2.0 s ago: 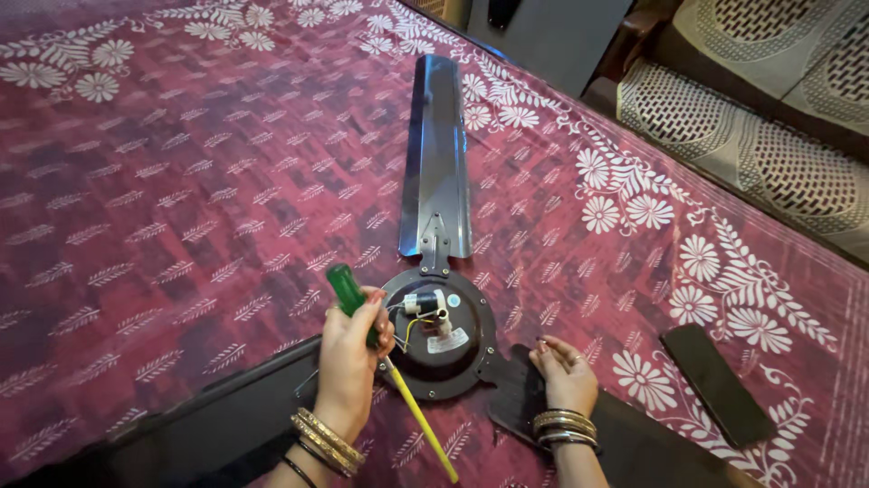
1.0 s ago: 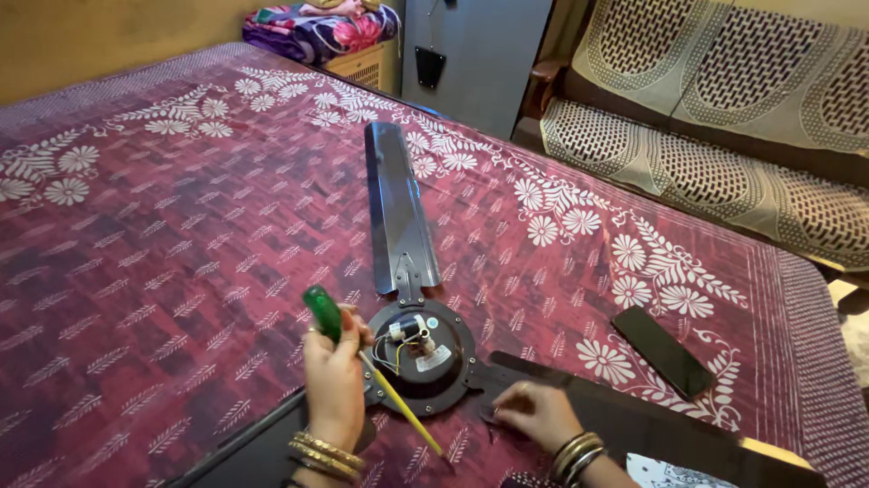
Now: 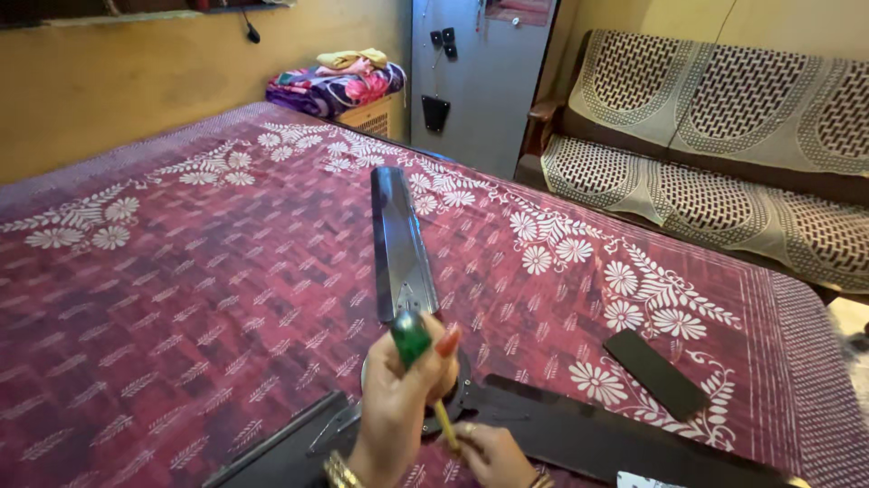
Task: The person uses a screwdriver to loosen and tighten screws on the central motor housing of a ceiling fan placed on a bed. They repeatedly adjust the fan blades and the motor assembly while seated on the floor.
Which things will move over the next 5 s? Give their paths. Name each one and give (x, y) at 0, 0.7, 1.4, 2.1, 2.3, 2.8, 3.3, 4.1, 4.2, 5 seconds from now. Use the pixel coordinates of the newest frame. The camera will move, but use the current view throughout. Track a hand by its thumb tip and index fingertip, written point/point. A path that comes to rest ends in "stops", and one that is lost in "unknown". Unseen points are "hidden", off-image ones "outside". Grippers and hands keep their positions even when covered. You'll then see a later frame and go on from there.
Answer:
green-handled screwdriver with yellow shaft: (424, 369) (430, 328) (454, 338) (465, 333) (469, 331) (509, 334) (514, 313) (538, 304) (533, 305) (524, 310)
left hand: (446, 343)/(445, 361) (447, 345)/(452, 319) (455, 361)/(464, 322) (463, 356)/(469, 314) (466, 350)/(468, 311) (503, 348)/(525, 316) (502, 334)/(524, 290) (526, 328)/(543, 281) (524, 328)/(538, 283) (514, 330)/(529, 287)
right hand: (455, 452)/(446, 439) (474, 381)/(470, 365) (460, 378)/(461, 349) (481, 387)/(483, 369) (479, 392)/(480, 381) (502, 363)/(495, 344) (475, 381)/(473, 363) (488, 394)/(480, 384) stops

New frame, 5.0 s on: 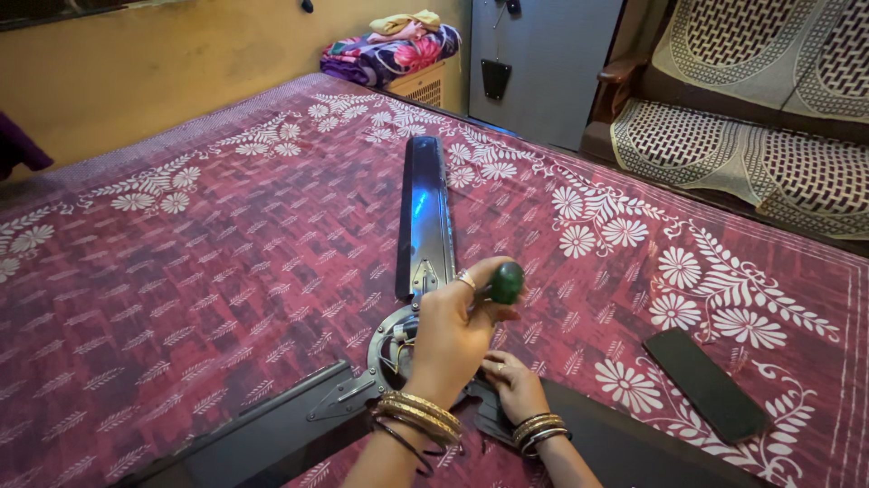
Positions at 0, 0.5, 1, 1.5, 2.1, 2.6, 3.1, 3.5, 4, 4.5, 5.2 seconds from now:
green-handled screwdriver with yellow shaft: (502, 286) (478, 289) (474, 276) (506, 284) hidden hidden hidden (492, 265) (509, 265) (501, 278) (495, 267)
left hand: (490, 307)/(510, 262) (474, 286)/(490, 250) (471, 286)/(477, 238) (509, 306)/(496, 257) (524, 270)/(557, 241) (484, 227)/(493, 216) (502, 221)/(494, 190) (491, 248)/(477, 218) (476, 265)/(477, 236) (505, 296)/(491, 247) (504, 276)/(470, 267)
right hand: (491, 374)/(482, 359) (491, 376)/(481, 358) (525, 340)/(515, 321) (489, 310)/(497, 299) (490, 316)/(485, 284) (503, 270)/(485, 228) (535, 222)/(528, 182) (559, 203)/(535, 163) (565, 186)/(534, 155) (579, 183)/(535, 167) (491, 296)/(497, 280)

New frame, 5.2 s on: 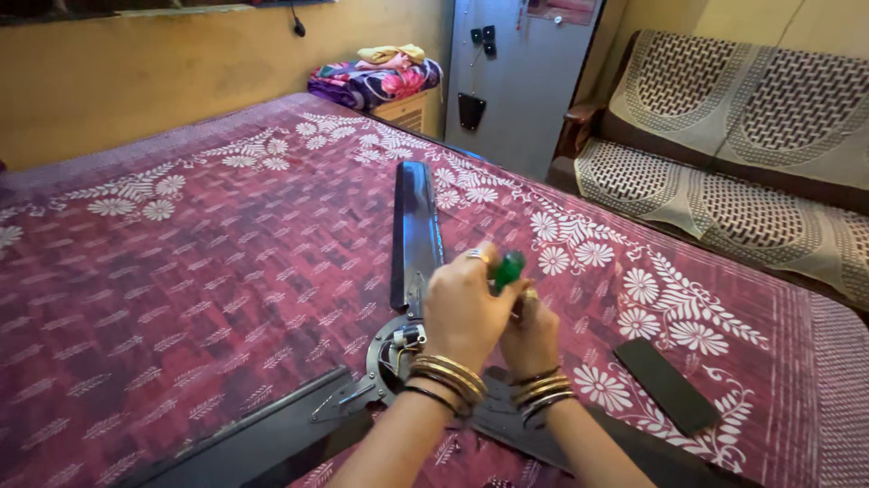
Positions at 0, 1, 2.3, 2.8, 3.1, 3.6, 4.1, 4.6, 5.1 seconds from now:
green-handled screwdriver with yellow shaft: (506, 274) (536, 283) (511, 277) (527, 285) (527, 293) (521, 285) (543, 292) (539, 300) (520, 295)
left hand: (524, 279)/(494, 271) (556, 293)/(541, 262) (534, 294)/(510, 283) (525, 309)/(523, 281) (551, 315)/(520, 299) (539, 310)/(534, 290) (534, 315)/(542, 282) (545, 319)/(538, 289) (552, 312)/(520, 303)
right hand: (497, 302)/(502, 288) (519, 315)/(520, 305) (500, 329)/(502, 316) (511, 328)/(508, 316) (505, 331)/(504, 318) (507, 331)/(505, 316) (518, 328)/(508, 314) (517, 329)/(507, 315) (506, 333)/(499, 315)

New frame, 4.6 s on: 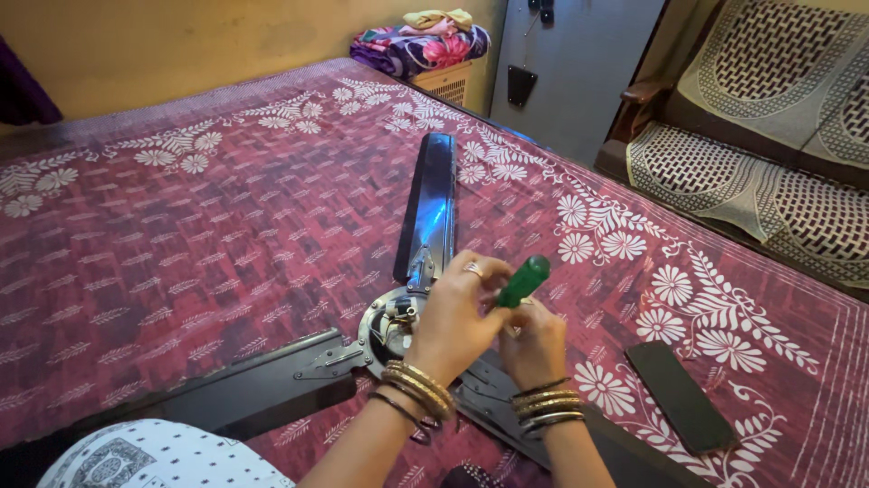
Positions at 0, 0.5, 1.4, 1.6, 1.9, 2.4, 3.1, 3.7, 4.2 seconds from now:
green-handled screwdriver with yellow shaft: (520, 285) (501, 277) (512, 280) (517, 285) (497, 276) (514, 288) (510, 299) (346, 271) (296, 281)
left hand: (517, 305)/(513, 273) (525, 299)/(491, 285) (528, 301)/(502, 281) (523, 322)/(514, 275) (506, 296)/(491, 271) (499, 301)/(511, 267) (512, 319)/(523, 282) (350, 250)/(326, 235) (258, 253)/(253, 250)
right hand: (499, 313)/(490, 297) (487, 316)/(481, 297) (487, 317)/(484, 299) (496, 317)/(488, 295) (485, 318)/(487, 301) (500, 321)/(495, 305) (494, 327)/(478, 310) (490, 335)/(487, 325) (445, 350)/(454, 335)

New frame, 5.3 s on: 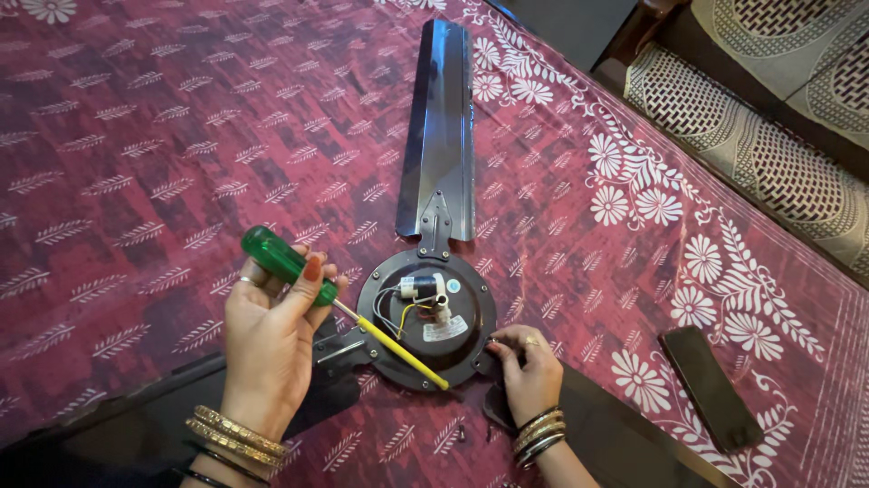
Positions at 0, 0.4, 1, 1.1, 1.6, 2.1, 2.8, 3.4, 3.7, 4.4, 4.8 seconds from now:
green-handled screwdriver with yellow shaft: (342, 306) (342, 315) (341, 335) (341, 335) (351, 345) (343, 352) (352, 345) (352, 331) stops
dark ceiling fan blade: (625, 445) (625, 445) (625, 445) (625, 445) (688, 486) outside outside (672, 444) stops
small metal screw: (490, 340) (494, 342) hidden hidden hidden hidden hidden (505, 351) stops
left hand: (313, 264)/(304, 252) (310, 266)/(298, 262) (300, 282)/(288, 274) (298, 284)/(285, 273) (307, 294)/(293, 288) (294, 301)/(284, 299) (306, 289)/(295, 285) (310, 275)/(299, 268) stops
right hand: (497, 343)/(501, 337) (507, 345)/(502, 342) (555, 356)/(556, 348) (565, 364)/(564, 354) (533, 467)/(584, 366) (549, 475)/(598, 375) (571, 394)/(614, 352) (522, 351)/(518, 336) (521, 351)/(516, 341) (517, 356)/(509, 344) (517, 355)/(509, 343)

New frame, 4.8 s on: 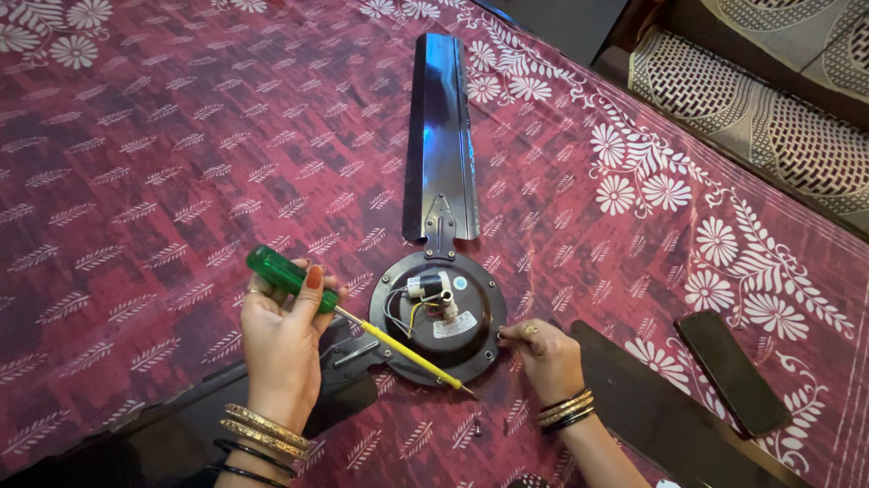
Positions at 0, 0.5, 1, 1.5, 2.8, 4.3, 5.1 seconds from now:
right hand: (514, 341)/(507, 330) (513, 334)/(505, 323) (513, 333)/(509, 325) (519, 327)/(516, 315) (507, 333)/(503, 316) (512, 335)/(504, 326) (510, 337)/(508, 329)

